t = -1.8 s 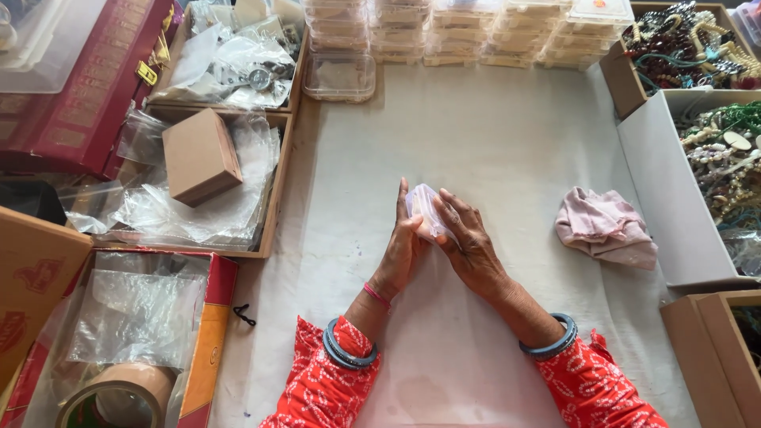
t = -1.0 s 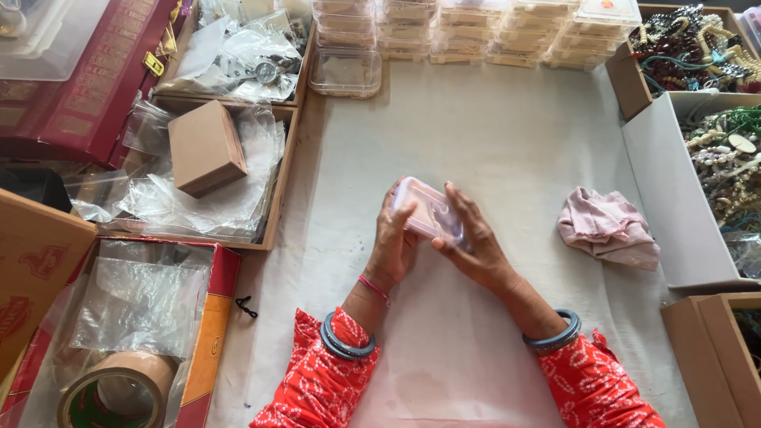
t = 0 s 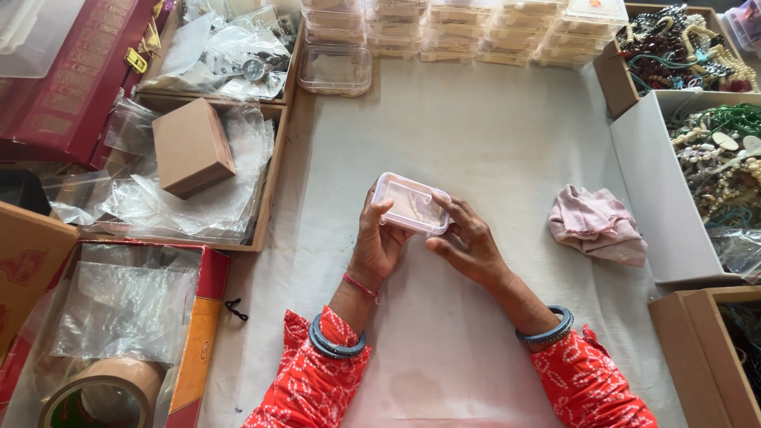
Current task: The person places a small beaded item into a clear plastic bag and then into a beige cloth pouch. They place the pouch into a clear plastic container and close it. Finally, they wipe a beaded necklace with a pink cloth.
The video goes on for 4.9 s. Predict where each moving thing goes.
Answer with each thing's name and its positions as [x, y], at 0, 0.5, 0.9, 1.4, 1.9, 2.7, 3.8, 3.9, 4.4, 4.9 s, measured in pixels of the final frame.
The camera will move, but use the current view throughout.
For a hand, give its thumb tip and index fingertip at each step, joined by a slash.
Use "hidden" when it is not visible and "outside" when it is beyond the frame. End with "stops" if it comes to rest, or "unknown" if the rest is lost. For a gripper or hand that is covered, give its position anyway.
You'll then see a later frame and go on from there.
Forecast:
small clear plastic container with beige pouch: [411, 203] [413, 206] [432, 194] [436, 194] stops
left hand: [386, 198]/[394, 177] [392, 204]/[397, 178] [386, 195]/[393, 174] [403, 216]/[400, 175] [413, 212]/[401, 175] [416, 208]/[403, 175] [431, 212]/[401, 172] [437, 218]/[396, 170] [449, 224]/[382, 167] [451, 224]/[393, 166]
right hand: [430, 238]/[435, 194] [438, 233]/[445, 186] [455, 222]/[464, 175] [461, 220]/[466, 175] [465, 218]/[469, 175] [469, 214]/[471, 175] [461, 216]/[468, 174] stops

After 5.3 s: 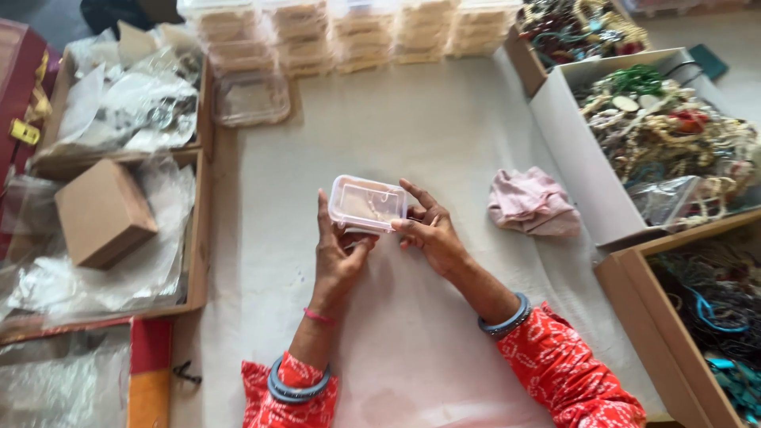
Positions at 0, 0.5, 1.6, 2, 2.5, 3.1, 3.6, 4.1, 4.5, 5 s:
small clear plastic container with beige pouch: [369, 204] [465, 76] outside outside outside hidden hidden hidden hidden hidden
pink cloth: [531, 201] [531, 201] [531, 201] [531, 201] [529, 233] [550, 271] stops
left hand: [370, 238]/[318, 190] [362, 241]/[345, 199] [368, 242]/[369, 221] [366, 245]/[368, 227] [366, 254]/[367, 236] [364, 258]/[369, 240] stops
right hand: [397, 222]/[402, 183] [502, 92]/[502, 85] [534, 4]/[527, 8] [497, 95]/[498, 84] [521, 251]/[515, 227] [642, 340]/[641, 320] [715, 421]/[721, 399] outside outside outside

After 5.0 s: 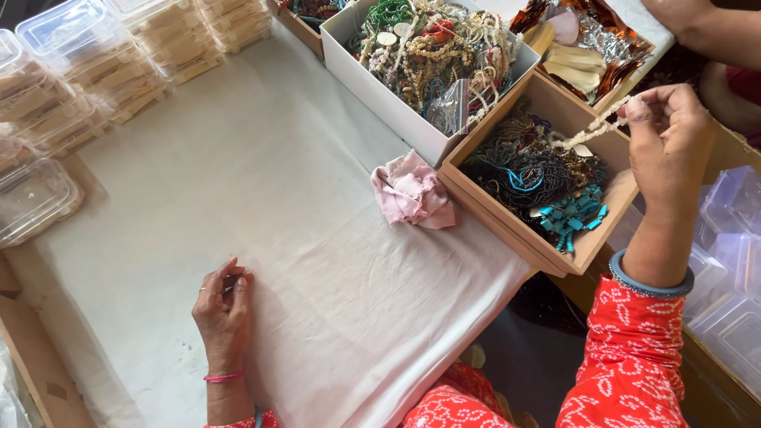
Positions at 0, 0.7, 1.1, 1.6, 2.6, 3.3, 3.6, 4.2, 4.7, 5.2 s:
pink cloth: [413, 191] [413, 191] [413, 191] [413, 191] [390, 182] [263, 284] [287, 226] [263, 269] [299, 214] [328, 180]
brown beaded necklace: hidden hidden [597, 152] [623, 145] [273, 287] [284, 241] [274, 243] [292, 226] [277, 258] [280, 245]
cream beaded strand: [589, 131] [540, 144] [540, 144] [540, 144] hidden hidden hidden hidden hidden hidden
left hand: [242, 277]/[236, 259] [242, 275]/[236, 258] [241, 276]/[237, 257] [239, 276]/[235, 259] [199, 271]/[207, 258] [263, 316]/[217, 286] [246, 306]/[220, 281] [262, 301]/[245, 292] [250, 303]/[241, 299] [248, 307]/[241, 304]
right hand: [634, 104]/[638, 108] [575, 183]/[567, 162] [639, 135]/[635, 130] [692, 98]/[699, 86] [377, 213]/[371, 178] [268, 312]/[249, 304] [289, 244]/[270, 229] [280, 294]/[253, 294] [307, 232]/[288, 217] [330, 198]/[317, 185]

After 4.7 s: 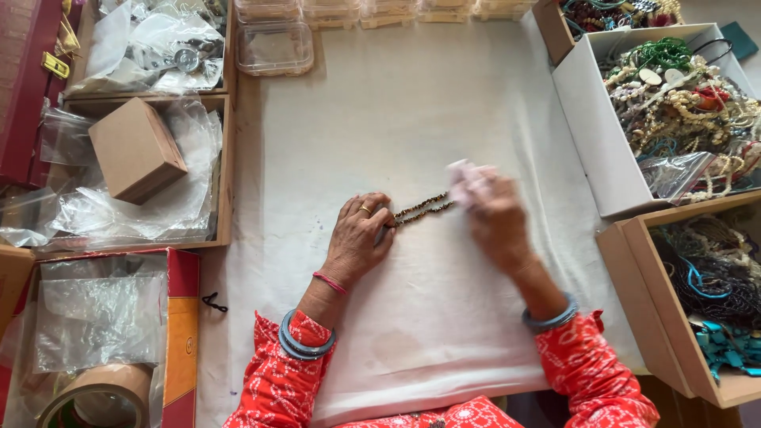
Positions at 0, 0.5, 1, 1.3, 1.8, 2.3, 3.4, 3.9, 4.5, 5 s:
pink cloth: [472, 184] [509, 172] [486, 181] [470, 180] [504, 169] [496, 173] [500, 169] [469, 183] [474, 177] [462, 180]
left hand: [391, 229]/[387, 221] [386, 231]/[384, 225] [384, 231]/[382, 227] [394, 236]/[380, 231] [393, 235]/[379, 233] [390, 231]/[380, 230] [427, 250]/[425, 218] [393, 254]/[391, 249] [392, 254]/[385, 251] [388, 257]/[382, 255]
right hand: [469, 202]/[465, 181] [501, 188]/[498, 170] [477, 196]/[472, 176] [470, 195]/[464, 181] [499, 188]/[492, 172] [487, 193]/[477, 173] [497, 185]/[491, 167] [469, 201]/[456, 190] [463, 199]/[459, 179] [457, 200]/[448, 190]

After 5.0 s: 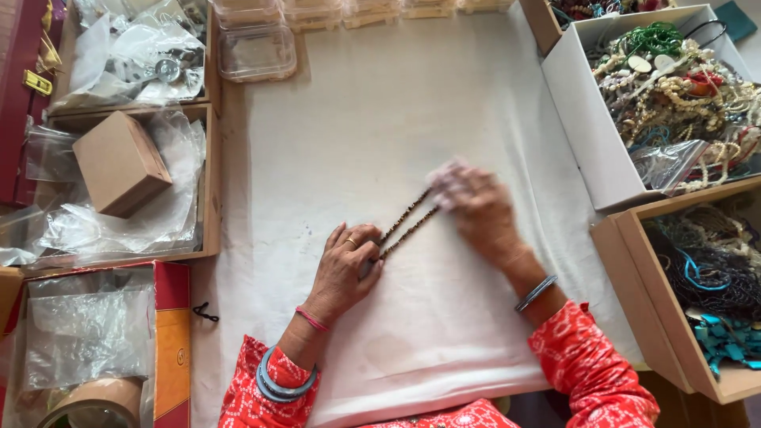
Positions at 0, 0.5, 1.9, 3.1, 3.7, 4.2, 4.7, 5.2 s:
pink cloth: [452, 184] [430, 200] [497, 167] [481, 178] [475, 179] [426, 214] [420, 216] [509, 165]
brown beaded necklace: [409, 221] [404, 229] [449, 189] [422, 223] [420, 222] [408, 230] [455, 197] [430, 216]
left hand: [379, 264]/[373, 262] [375, 266]/[371, 264] [434, 203]/[433, 198] [379, 249]/[378, 244] [378, 252]/[377, 246] [377, 255]/[376, 247] [379, 252]/[378, 244] [393, 246]/[381, 245]
right hand: [448, 204]/[438, 195] [431, 219]/[417, 208] [495, 185]/[489, 166] [482, 198]/[472, 180] [479, 201]/[472, 182] [435, 228]/[412, 220] [422, 236]/[407, 223] [515, 180]/[505, 161]

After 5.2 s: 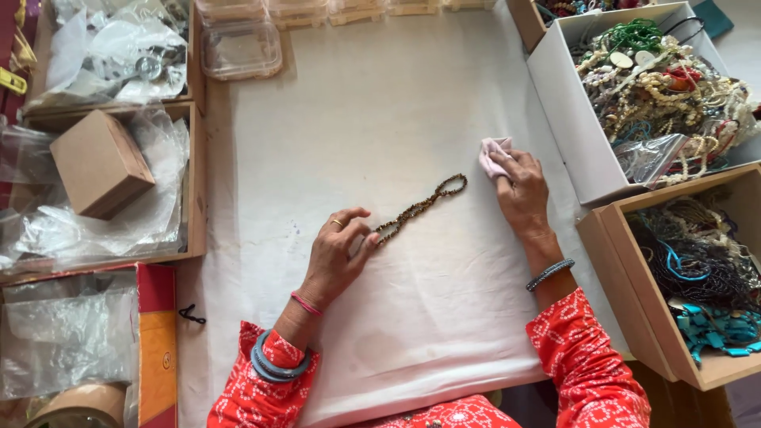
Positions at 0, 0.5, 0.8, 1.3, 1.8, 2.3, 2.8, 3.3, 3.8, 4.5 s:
pink cloth: [496, 157] [493, 156] [493, 160] [494, 157] [420, 196] [419, 195] [497, 157] [487, 159] [487, 158] [408, 206]
brown beaded necklace: [417, 209] [448, 185] [474, 157] [422, 194] [402, 211] [400, 214] [423, 199] [419, 204] [427, 210] [407, 167]
left hand: [381, 240]/[368, 238] [437, 196]/[431, 188] [486, 134]/[473, 129] [379, 237]/[373, 230] [378, 240]/[374, 233] [377, 240]/[374, 233] [375, 246]/[371, 240] [371, 245]/[367, 242] [432, 177]/[430, 165] [390, 264]/[389, 255]
right hand: [502, 173]/[492, 153] [492, 176]/[485, 157] [492, 178]/[485, 159] [493, 175]/[485, 158] [434, 210]/[410, 195] [428, 215]/[416, 200] [487, 178]/[482, 159] [484, 181]/[475, 160] [487, 180]/[480, 158] [419, 222]/[408, 208]

